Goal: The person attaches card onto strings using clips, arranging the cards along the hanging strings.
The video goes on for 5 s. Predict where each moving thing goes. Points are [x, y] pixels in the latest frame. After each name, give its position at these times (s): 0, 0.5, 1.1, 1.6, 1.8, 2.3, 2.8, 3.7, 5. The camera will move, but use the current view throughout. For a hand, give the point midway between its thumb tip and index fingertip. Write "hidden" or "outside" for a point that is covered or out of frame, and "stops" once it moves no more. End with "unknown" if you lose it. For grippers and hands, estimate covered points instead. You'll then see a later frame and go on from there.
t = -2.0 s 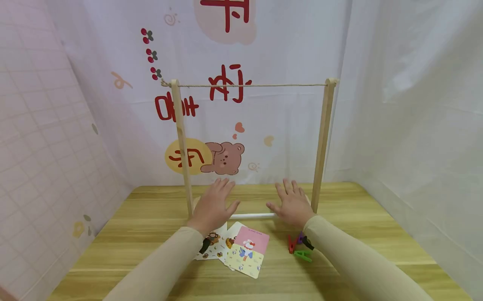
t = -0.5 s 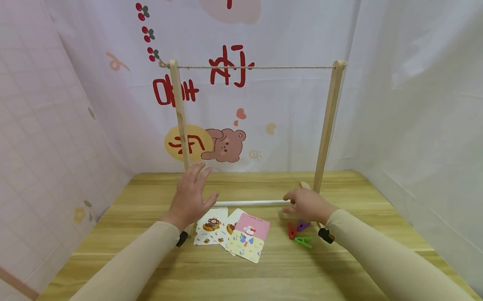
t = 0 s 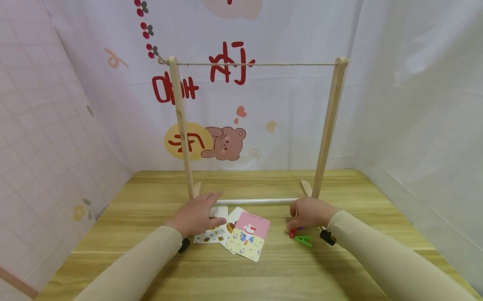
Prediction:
pink and yellow Hello Kitty card: [248, 236] [248, 236] [246, 236] [245, 235] [243, 233] [241, 233] [240, 233] [231, 199] [221, 138]
red clip: [292, 232] [292, 232] [289, 231] [288, 227] [286, 225] [285, 221] [286, 218] [284, 191] [260, 113]
left hand: [224, 208] [226, 226] [229, 233] [238, 240] [236, 240] [236, 235] [237, 230] [224, 186] [208, 128]
right hand: [292, 226] [289, 227] [285, 226] [282, 220] [280, 220] [281, 217] [282, 215] [284, 190] [263, 112]

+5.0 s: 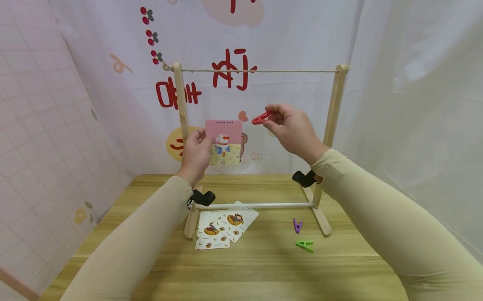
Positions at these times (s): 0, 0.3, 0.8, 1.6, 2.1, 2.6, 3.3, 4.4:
pink and yellow Hello Kitty card: [223, 142] [220, 129] [218, 107] [217, 100] [217, 101] [217, 102] [223, 101] [223, 101]
red clip: [262, 118] [252, 95] [239, 67] [226, 67] [222, 71] [220, 75] [219, 69] [219, 69]
left hand: [211, 132] [207, 120] [206, 98] [204, 87] [202, 88] [204, 90] [203, 97] [233, 194]
right hand: [265, 117] [258, 93] [243, 64] [226, 58] [223, 62] [222, 66] [232, 65] [297, 193]

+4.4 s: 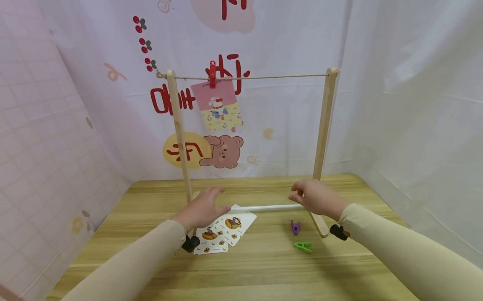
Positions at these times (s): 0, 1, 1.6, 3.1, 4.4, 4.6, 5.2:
white monkey card: [235, 224] [235, 224] [235, 224] [237, 229] [235, 238] stops
purple clip: [295, 227] [295, 227] [293, 225] [293, 225] [290, 217] [290, 215] [288, 210]
left hand: [227, 198] [231, 237] [232, 238] [235, 237] [238, 234] stops
right hand: [292, 197] [298, 231] [296, 235] [294, 233] [288, 223] [287, 221] [286, 216]

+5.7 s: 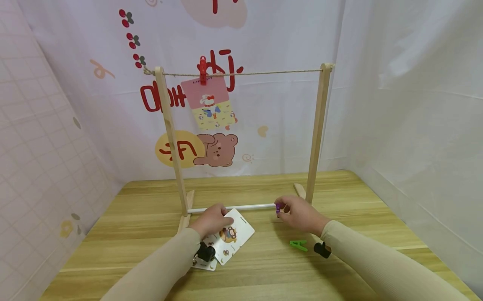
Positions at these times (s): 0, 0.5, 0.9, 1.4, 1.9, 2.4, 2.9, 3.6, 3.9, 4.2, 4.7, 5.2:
white monkey card: [229, 235] [230, 231] [232, 223] [234, 215] [236, 204] [238, 195] [240, 182] [244, 158] [245, 146] [247, 138] [249, 118] [246, 104]
purple clip: [278, 210] [277, 207] [277, 203] [276, 198] [277, 188] [276, 178] [277, 165] [276, 140] [278, 126] [279, 113] [278, 82] [265, 70]
left hand: [230, 222] [232, 216] [233, 209] [233, 201] [233, 191] [235, 184] [236, 174] [238, 148] [238, 136] [239, 127] [240, 105] [236, 89]
right hand: [278, 212] [278, 209] [278, 206] [278, 200] [279, 190] [278, 180] [279, 167] [278, 141] [281, 126] [282, 113] [280, 82] [265, 68]

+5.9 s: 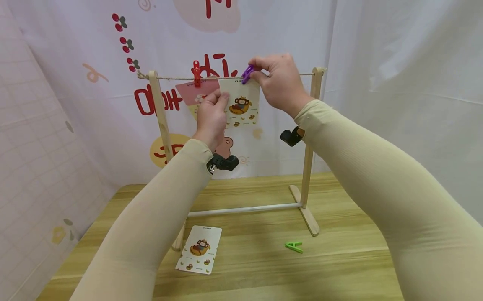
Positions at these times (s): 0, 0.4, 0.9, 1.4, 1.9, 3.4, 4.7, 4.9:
left hand: [229, 89] [229, 90] [229, 92] [229, 95] [226, 96] [221, 187] [209, 254] [209, 255]
right hand: [248, 69] [246, 72] [246, 74] [249, 72] [256, 83] [292, 192] [304, 252] [304, 253]

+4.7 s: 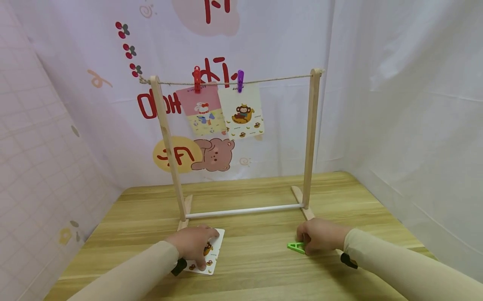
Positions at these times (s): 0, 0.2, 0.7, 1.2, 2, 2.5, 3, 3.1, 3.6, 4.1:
white monkey card: [205, 251] [205, 251] [208, 249] [213, 247] [215, 246] [214, 246] [217, 245] stops
green clip: [296, 247] [296, 247] [294, 247] [293, 244] [295, 241] [293, 239] [288, 232] [288, 230] [285, 225] [285, 224]
left hand: [212, 254] [211, 254] [215, 252] [215, 239] [211, 239] [209, 240] stops
right hand: [305, 251] [305, 252] [295, 253] [293, 251] [300, 244] [299, 243] [294, 235] [293, 234] [291, 228] [291, 229]

